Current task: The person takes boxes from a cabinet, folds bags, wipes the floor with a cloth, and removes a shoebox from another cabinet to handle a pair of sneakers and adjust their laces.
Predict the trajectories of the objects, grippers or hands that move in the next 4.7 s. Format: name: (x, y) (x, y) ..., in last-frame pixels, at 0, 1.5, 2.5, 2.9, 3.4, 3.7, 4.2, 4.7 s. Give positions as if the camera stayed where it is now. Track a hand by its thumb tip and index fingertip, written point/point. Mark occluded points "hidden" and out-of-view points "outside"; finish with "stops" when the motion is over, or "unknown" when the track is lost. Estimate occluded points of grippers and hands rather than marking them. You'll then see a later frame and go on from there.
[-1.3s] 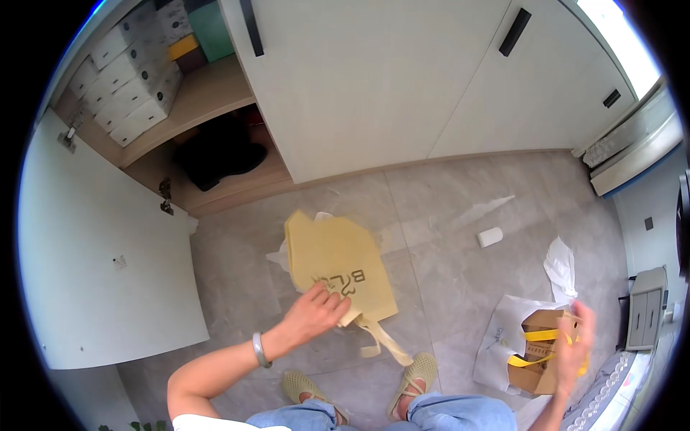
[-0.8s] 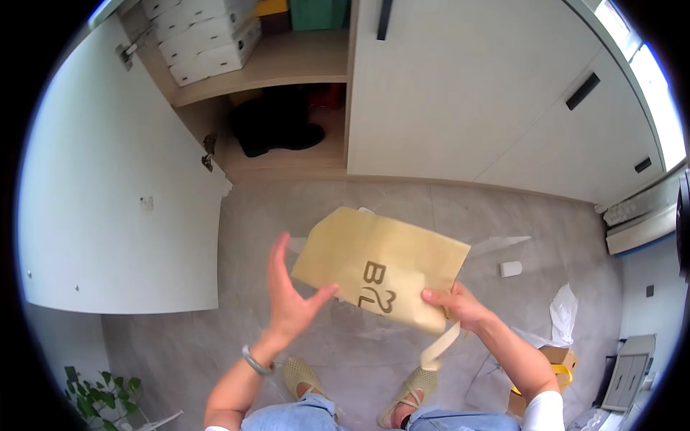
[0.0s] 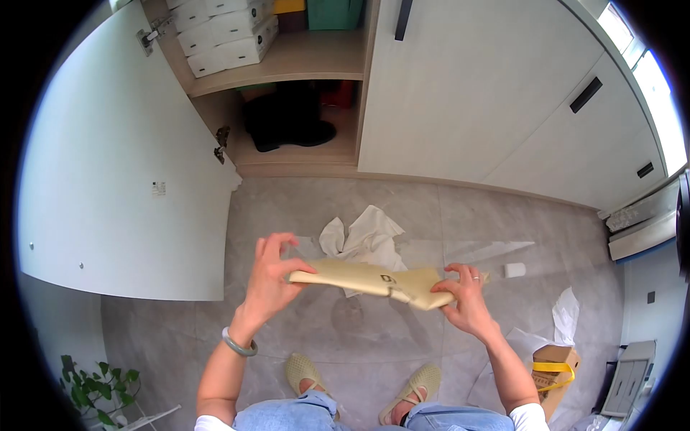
yellow fabric bag: (377, 280) (396, 287) (376, 282) (321, 113) (340, 114) stops
white cabinet door with black handle: (132, 178) (132, 178) (132, 178) (132, 178) (132, 178) (132, 178) (123, 178) (170, 146)
left hand: (309, 277)/(310, 260) (367, 312)/(386, 308) (366, 279)/(365, 265) (311, 110)/(292, 110) (322, 116)/(313, 97) (323, 174)/(318, 154) (192, 302)/(203, 296) (280, 276)/(290, 270)
right hand: (445, 300)/(441, 276) (443, 274)/(408, 277) (393, 293)/(387, 280) (417, 285)/(411, 277) (433, 311)/(427, 309) (422, 312)/(415, 310) (397, 317)/(389, 315) (412, 333)/(403, 330)

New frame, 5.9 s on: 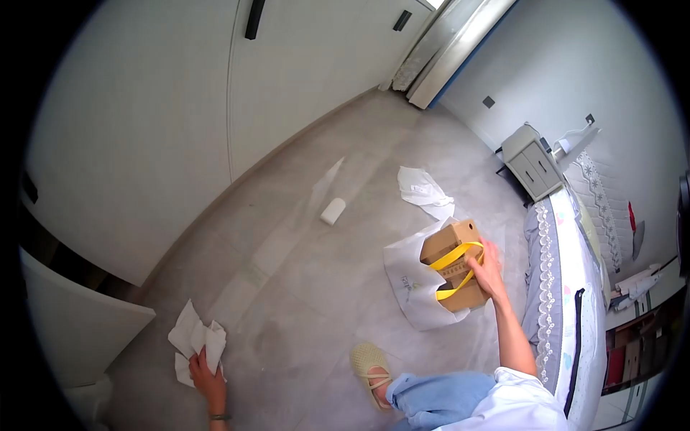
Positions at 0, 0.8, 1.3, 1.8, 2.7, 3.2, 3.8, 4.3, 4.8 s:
white cloth: (197, 339) (196, 340) (197, 342) (196, 341) outside outside (185, 367) (203, 273) (237, 219)
white tote bag with yellow handles holding a shoebox: (438, 272) (443, 270) (444, 270) (443, 269) (169, 394) outside outside stops
left hand: (216, 368)/(203, 349) (216, 367)/(204, 350) (217, 369)/(203, 351) (215, 369)/(200, 351) outside outside (217, 376)/(189, 372) (216, 311)/(193, 288) (263, 229)/(250, 204)
right hand: (465, 262)/(482, 237) (473, 247)/(473, 246) (473, 252)/(461, 264) (484, 249)/(487, 235) outside unknown

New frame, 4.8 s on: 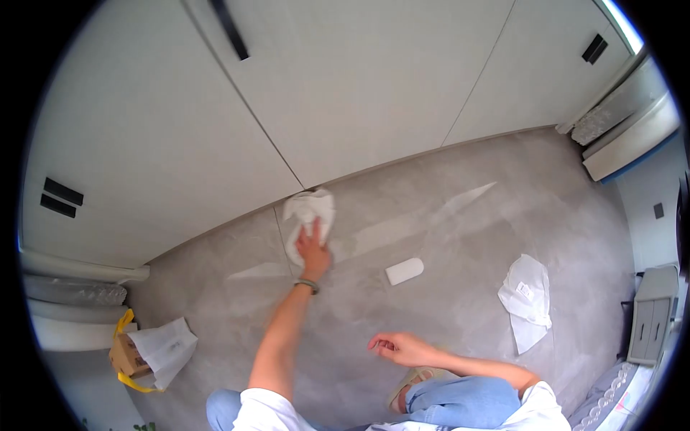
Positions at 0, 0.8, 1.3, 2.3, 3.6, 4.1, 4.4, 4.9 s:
white cloth: (308, 221) (451, 258) (336, 278) (346, 246) (577, 312) (551, 229) (455, 202) (524, 178)
left hand: (323, 247)/(318, 218) (442, 304)/(435, 278) (335, 315)/(312, 307) (364, 297)/(341, 285) (471, 262)/(468, 251) (459, 233)/(453, 222) (410, 211)/(399, 203) (468, 201)/(460, 191)
right hand: (378, 351)/(371, 347) (465, 283)/(464, 264) (332, 298)/(320, 282) (348, 272)/(333, 258) (578, 316)/(586, 309) (552, 240)/(556, 224) (442, 226)/(438, 204) (512, 190)/(517, 175)

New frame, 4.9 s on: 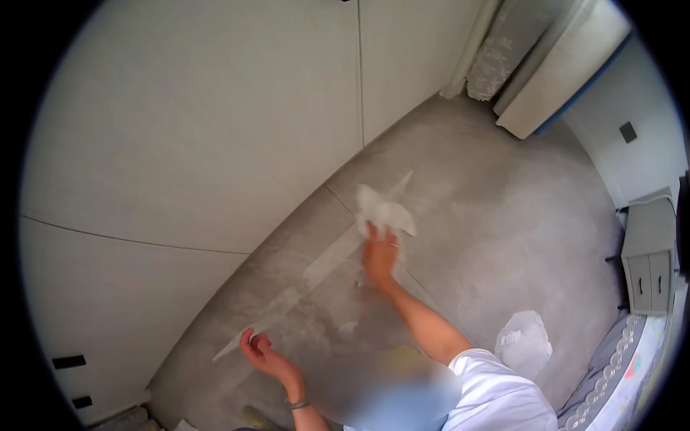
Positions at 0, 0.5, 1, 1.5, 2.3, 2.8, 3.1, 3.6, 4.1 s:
white cloth: (384, 218) (486, 290) (310, 233) (479, 257) (527, 300) (375, 205) (440, 150) (556, 275) (534, 275)
white cabinet door with dark handle: (205, 119) (205, 119) (205, 119) (205, 119) (205, 119) (205, 119) (205, 119) (175, 106) (168, 133)
left hand: (262, 339)/(252, 331) (293, 311)/(285, 305) (281, 323)/(273, 317) (282, 314)/(274, 307) (293, 288)/(291, 272) (298, 261)/(289, 252) (369, 147)/(357, 133) outside (357, 8)/(353, 24)
right hand: (370, 242)/(370, 222) (484, 285)/(496, 274) (302, 244)/(292, 227) (471, 261)/(481, 249) (531, 295)/(542, 278) (371, 223)/(353, 211) (430, 153)/(429, 135) (557, 261)/(563, 256) (549, 233)/(555, 227)

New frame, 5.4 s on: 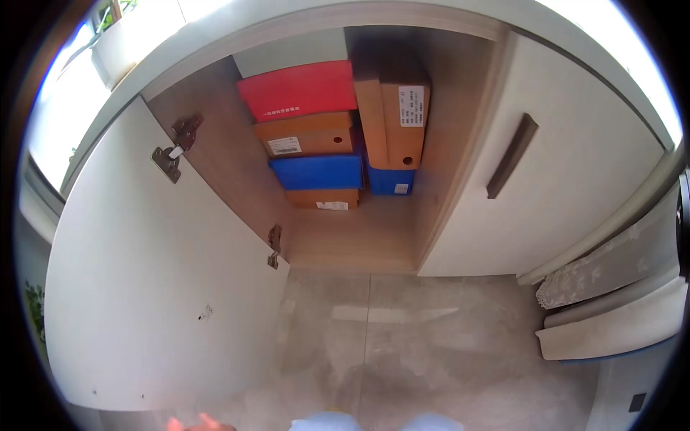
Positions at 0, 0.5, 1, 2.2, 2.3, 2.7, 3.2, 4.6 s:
brown cardboard shoebox: (392, 113) (392, 113) (385, 118) (354, 272) (355, 276) (372, 305) (384, 329) (395, 366)
white sneaker with black and white sole: hidden hidden hidden (317, 266) (320, 267) (321, 313) (332, 350) (340, 364)
second white sneaker: hidden hidden hidden hidden hidden (356, 319) (367, 395) (367, 395)
left hand: (196, 415)/(175, 415) (229, 359)/(223, 355) (229, 362)/(224, 359) (316, 322)/(290, 310) (324, 330)/(304, 312) (373, 374)/(370, 364) (350, 388)/(352, 382) (328, 398)/(333, 367)
right hand: (502, 420)/(516, 418) (460, 332)/(474, 305) (350, 111)/(394, 73) (399, 277)/(410, 258) (401, 291)/(400, 281) (415, 335)/(396, 330) (432, 353)/(423, 357) (440, 369)/(454, 336)

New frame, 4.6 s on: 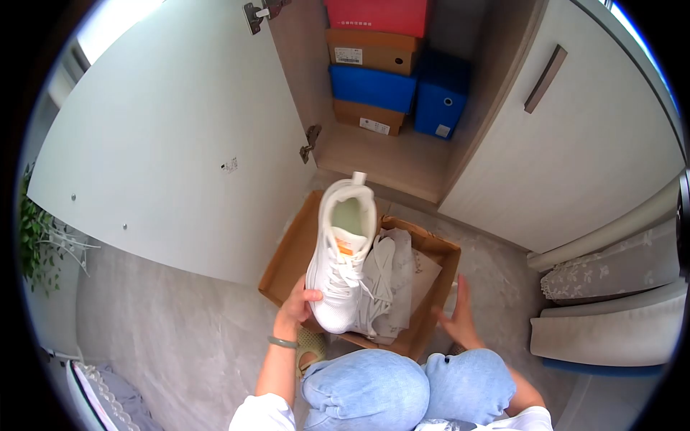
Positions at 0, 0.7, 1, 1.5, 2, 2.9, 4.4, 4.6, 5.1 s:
white sneaker with black and white sole: (343, 256) (386, 274) (386, 275) (395, 276) (379, 275) (385, 286) (342, 278) stops
left hand: (317, 294)/(332, 268) (367, 276)/(369, 257) (379, 282)/(377, 276) (384, 289)/(387, 285) (340, 278)/(350, 284) (359, 299)/(361, 283) (353, 301)/(346, 296) (351, 295)/(348, 288) (349, 295)/(346, 286)
right hand: (437, 310)/(461, 275) (395, 309)/(406, 282) (400, 310)/(407, 282) (403, 262)/(406, 251) (368, 282)/(361, 271) (360, 294)/(355, 291) (356, 290)/(352, 280) (360, 280)/(356, 271) (360, 282)/(358, 273)

